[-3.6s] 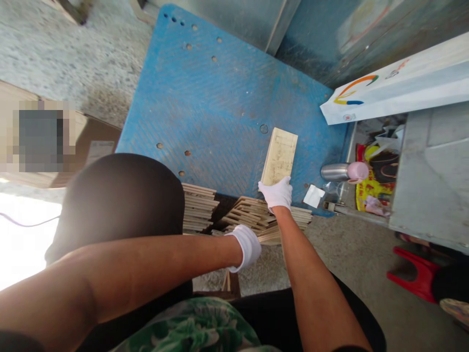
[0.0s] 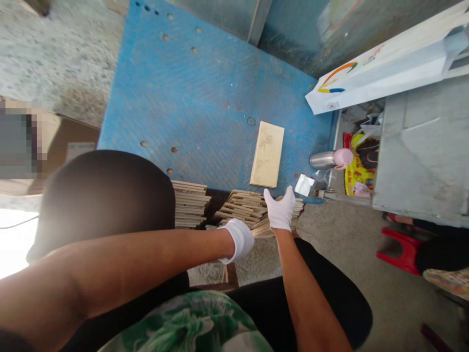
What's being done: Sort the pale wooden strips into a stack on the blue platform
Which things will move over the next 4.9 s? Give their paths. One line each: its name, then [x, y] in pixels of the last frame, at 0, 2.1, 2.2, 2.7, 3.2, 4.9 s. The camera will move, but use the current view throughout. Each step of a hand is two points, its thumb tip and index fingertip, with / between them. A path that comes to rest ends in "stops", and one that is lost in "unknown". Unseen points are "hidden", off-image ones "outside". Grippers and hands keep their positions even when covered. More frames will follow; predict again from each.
pale wooden strip: [267, 154] [282, 218] [287, 224] [284, 247] [268, 240] hidden
right hand: [266, 191]/[290, 187] [291, 210]/[311, 198] [297, 210]/[321, 199] [284, 238]/[311, 226] [279, 233]/[305, 228] [248, 178]/[276, 172]

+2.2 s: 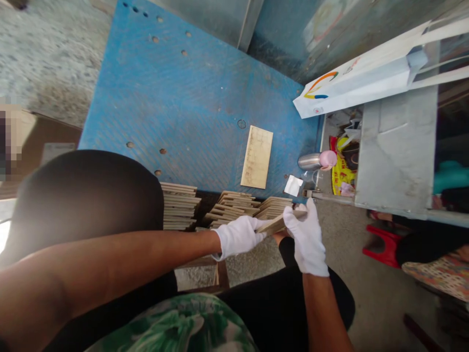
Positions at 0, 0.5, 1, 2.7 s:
pale wooden strip: [277, 224] [274, 247] [258, 242] hidden
left hand: [266, 236]/[272, 229] [254, 261]/[266, 244] [229, 261]/[236, 257] [243, 248]/[242, 239]
right hand: [285, 210]/[308, 199] [274, 238]/[300, 225] [270, 233]/[295, 228] [240, 180]/[267, 174]

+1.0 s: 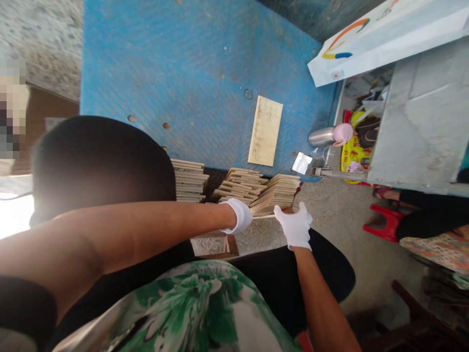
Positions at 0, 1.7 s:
left hand: [236, 232]/[243, 228] [249, 221]/[248, 213]
right hand: [276, 208]/[300, 204] [245, 157]/[273, 150]

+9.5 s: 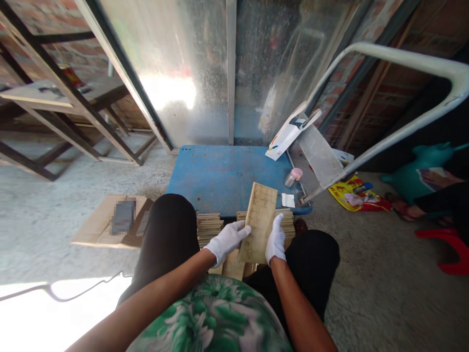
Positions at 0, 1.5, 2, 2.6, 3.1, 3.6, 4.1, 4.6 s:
pale wooden strip: [258, 222] [245, 231] [241, 225] [244, 224] [251, 209] [256, 196] [260, 187] [261, 187]
left hand: [257, 227]/[258, 227] [241, 227]/[246, 228] [245, 229]/[246, 228] [245, 226]/[248, 229] [240, 211]/[244, 220] [242, 210]/[244, 222] stops
right hand: [280, 215]/[265, 215] [256, 218]/[254, 227] unknown

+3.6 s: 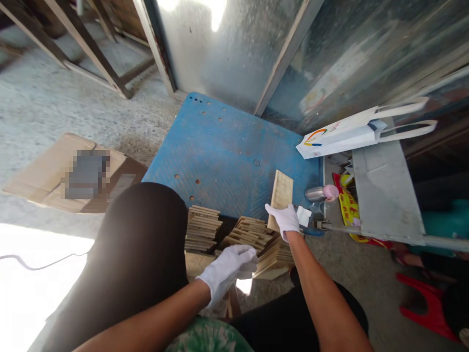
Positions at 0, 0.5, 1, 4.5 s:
pale wooden strip: [275, 208] [278, 190] [278, 190] [281, 193]
left hand: [263, 250]/[257, 258] [261, 243]/[259, 252] [260, 243]/[256, 251] [267, 281]/[277, 265]

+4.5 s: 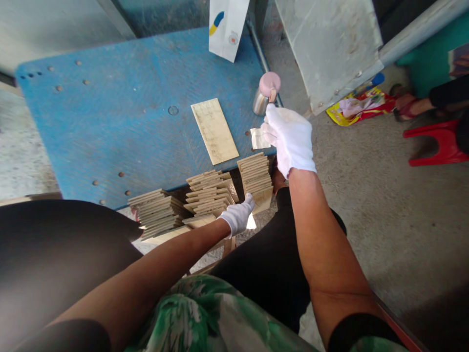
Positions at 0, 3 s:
left hand: [244, 220]/[253, 201] [247, 209]/[247, 203]
right hand: [268, 102]/[265, 114] [260, 202]/[264, 201]

